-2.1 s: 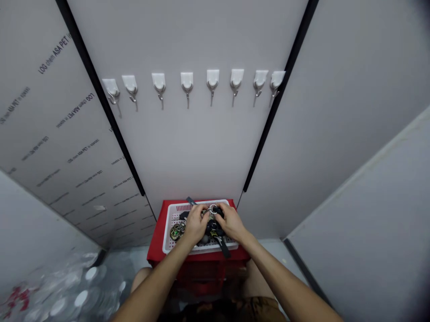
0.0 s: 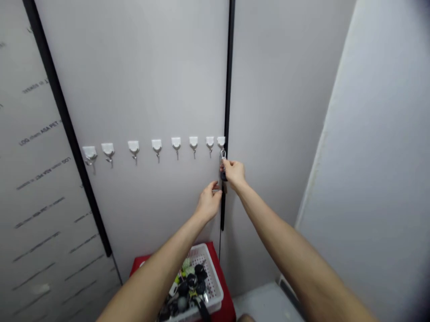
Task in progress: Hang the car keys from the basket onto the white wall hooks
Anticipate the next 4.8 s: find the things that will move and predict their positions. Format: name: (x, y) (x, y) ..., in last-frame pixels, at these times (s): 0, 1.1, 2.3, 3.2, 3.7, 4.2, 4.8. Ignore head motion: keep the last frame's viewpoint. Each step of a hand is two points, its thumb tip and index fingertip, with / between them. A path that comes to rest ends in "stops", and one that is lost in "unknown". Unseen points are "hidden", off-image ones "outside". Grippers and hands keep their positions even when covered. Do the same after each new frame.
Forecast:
black strap keychain with lime tag: (192, 288) (191, 291) (187, 244) (189, 239) (183, 242) (179, 242) (181, 249)
left hand: (219, 193)/(219, 183) (177, 285)/(183, 273) (190, 238)/(190, 228) (182, 248)/(183, 250) (181, 258)/(177, 239) (165, 255)/(164, 253) (156, 225)/(158, 229)

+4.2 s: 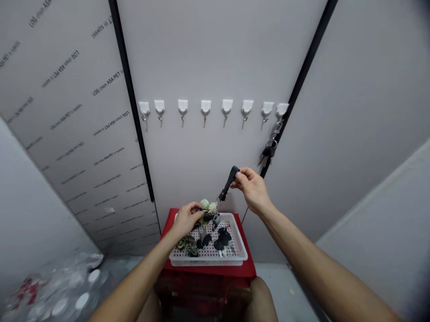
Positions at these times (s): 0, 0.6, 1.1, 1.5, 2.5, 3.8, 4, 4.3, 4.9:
black strap keychain with lime tag: (215, 206) (219, 212) (244, 191) (263, 166) (260, 170) (253, 171) stops
bunch of several black keys: hidden (199, 197) hidden hidden hidden (206, 236) (208, 237) (205, 233) (212, 224)
left hand: (204, 213)/(202, 210) (201, 185)/(201, 189) (213, 204)/(215, 202) (268, 150)/(269, 140) (268, 151)/(269, 143) (208, 237)/(209, 233) (209, 243)/(211, 235) (205, 235)/(208, 230) (210, 234)/(213, 228)
right hand: (236, 173)/(237, 175) (228, 181)/(229, 183) (261, 139)/(260, 144) (276, 114)/(276, 120) (269, 114)/(264, 116) (224, 242)/(215, 234) (222, 244)/(216, 239) (219, 239)/(215, 235) (219, 216)/(218, 219)

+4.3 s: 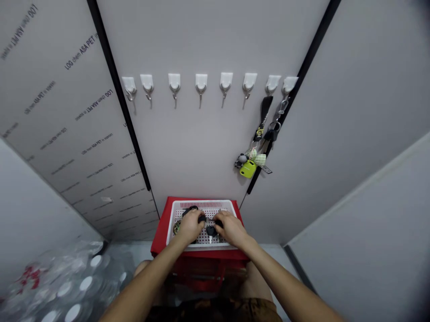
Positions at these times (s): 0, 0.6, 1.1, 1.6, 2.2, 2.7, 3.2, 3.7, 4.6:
bunch of several black keys: (203, 219) (210, 211) (213, 203) (218, 197) (249, 106) (243, 112) stops
bunch of round black keys: (222, 222) (222, 222) (222, 222) (222, 222) (222, 222) (222, 222) (222, 222) (215, 220) (225, 100)
left hand: (202, 222)/(205, 217) (207, 221)/(210, 214) (211, 210)/(213, 207) (218, 191)/(220, 195) (247, 102)/(249, 95) (224, 153)/(226, 144) (210, 226)/(214, 221) (215, 225)/(214, 207) (226, 101)/(221, 102)
right hand: (216, 225)/(213, 221) (217, 203)/(216, 206) (223, 198)/(222, 200) (224, 196)/(220, 193) (259, 88)/(258, 94) (254, 128)/(251, 120) (225, 218)/(218, 214) (217, 213)/(215, 217) (231, 89)/(224, 89)

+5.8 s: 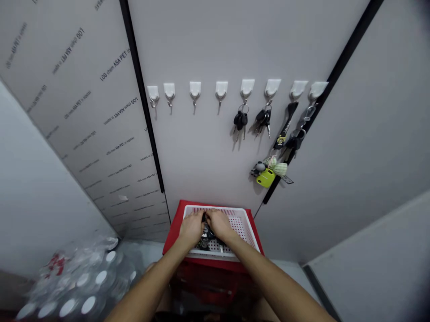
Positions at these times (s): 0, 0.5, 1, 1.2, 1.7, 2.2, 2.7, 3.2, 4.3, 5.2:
pair of black car keys: (205, 217) (210, 204) (219, 116) (218, 118) (218, 122) stops
black keys with metal clip: (212, 232) (212, 232) (212, 232) (212, 232) (212, 232) (209, 230) (208, 227) (199, 146) (191, 124) (191, 124)
metal keys with green medallion: (195, 240) (195, 240) (195, 240) (195, 240) (195, 240) (195, 240) (195, 240) (195, 240) (195, 240) (198, 231)
left hand: (202, 223)/(204, 213) (215, 209)/(217, 199) (219, 115)/(219, 115) (218, 119)/(217, 119) (207, 218)/(208, 213) (206, 235)/(210, 228) (209, 233)/(212, 226) (202, 142)/(197, 140) (196, 225)/(200, 220) (195, 223)/(200, 221)
right hand: (209, 219)/(205, 219) (215, 197)/(214, 199) (227, 102)/(221, 101) (223, 105)/(216, 103) (222, 217)/(217, 213) (217, 235)/(214, 235) (212, 226)/(210, 229) (203, 133)/(201, 131) (211, 242)/(208, 234) (201, 215)/(203, 220)

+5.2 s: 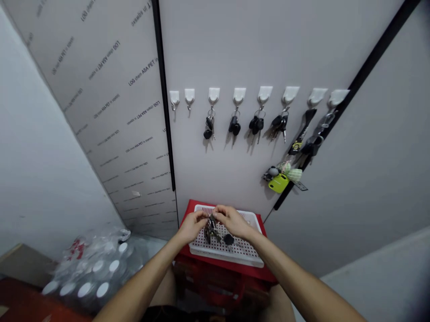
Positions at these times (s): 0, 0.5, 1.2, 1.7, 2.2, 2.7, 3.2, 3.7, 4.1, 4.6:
metal keys with green medallion: (211, 228) (189, 164) (178, 117) (183, 126) stops
single black-headed key: (228, 240) (228, 240) (228, 240) (228, 240) (228, 237) (210, 202) (182, 139) (171, 115) (173, 120) (173, 120)
left hand: (207, 221)/(211, 220) (193, 153)/(195, 155) (181, 106)/(184, 105) (184, 164)/(188, 161) (218, 240)/(221, 230) (206, 197)/(209, 197) (179, 132)/(180, 136) (168, 106)/(170, 109) (169, 129)/(169, 128) (203, 166)/(190, 142)
right hand: (214, 214)/(215, 219) (199, 167)/(191, 150) (185, 123)/(182, 112) (213, 206)/(205, 200) (227, 234)/(222, 234) (209, 193)/(208, 195) (185, 146)/(184, 131) (174, 129)/(171, 118) (194, 153)/(189, 145) (245, 169)/(255, 147)

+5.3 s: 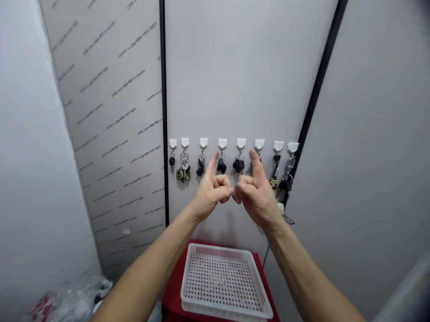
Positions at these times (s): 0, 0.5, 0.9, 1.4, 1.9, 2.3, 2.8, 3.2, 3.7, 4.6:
pair of black car keys: (222, 166) (222, 166) (220, 166) (225, 152) (223, 149) (230, 150) (223, 156) (223, 152) (230, 142) hidden
black keys with metal clip: (201, 167) (201, 167) (201, 167) (201, 167) (201, 167) (201, 167) (201, 167) (201, 167) (201, 167) (202, 138)
metal keys with green medallion: (183, 171) (183, 171) (178, 164) (185, 178) (210, 269) (207, 272) stops
single black-headed key: (172, 162) (171, 159) hidden hidden hidden hidden (201, 256) stops
left hand: (234, 189)/(217, 156) (185, 168)/(177, 158) (178, 159)/(177, 161) (187, 174)/(187, 177) (205, 264)/(207, 265) (203, 257)/(206, 253) (224, 159)/(220, 154) (223, 153)/(223, 150) (214, 154)/(213, 141) (199, 137)/(200, 140)
right hand: (238, 183)/(251, 154) (232, 172)/(231, 168) (221, 173)/(223, 164) (224, 155)/(220, 150) (229, 145)/(223, 142) (241, 148)/(238, 146) (230, 151)/(228, 145) (221, 160)/(217, 155) (237, 142)/(233, 140) (239, 158)/(238, 160)

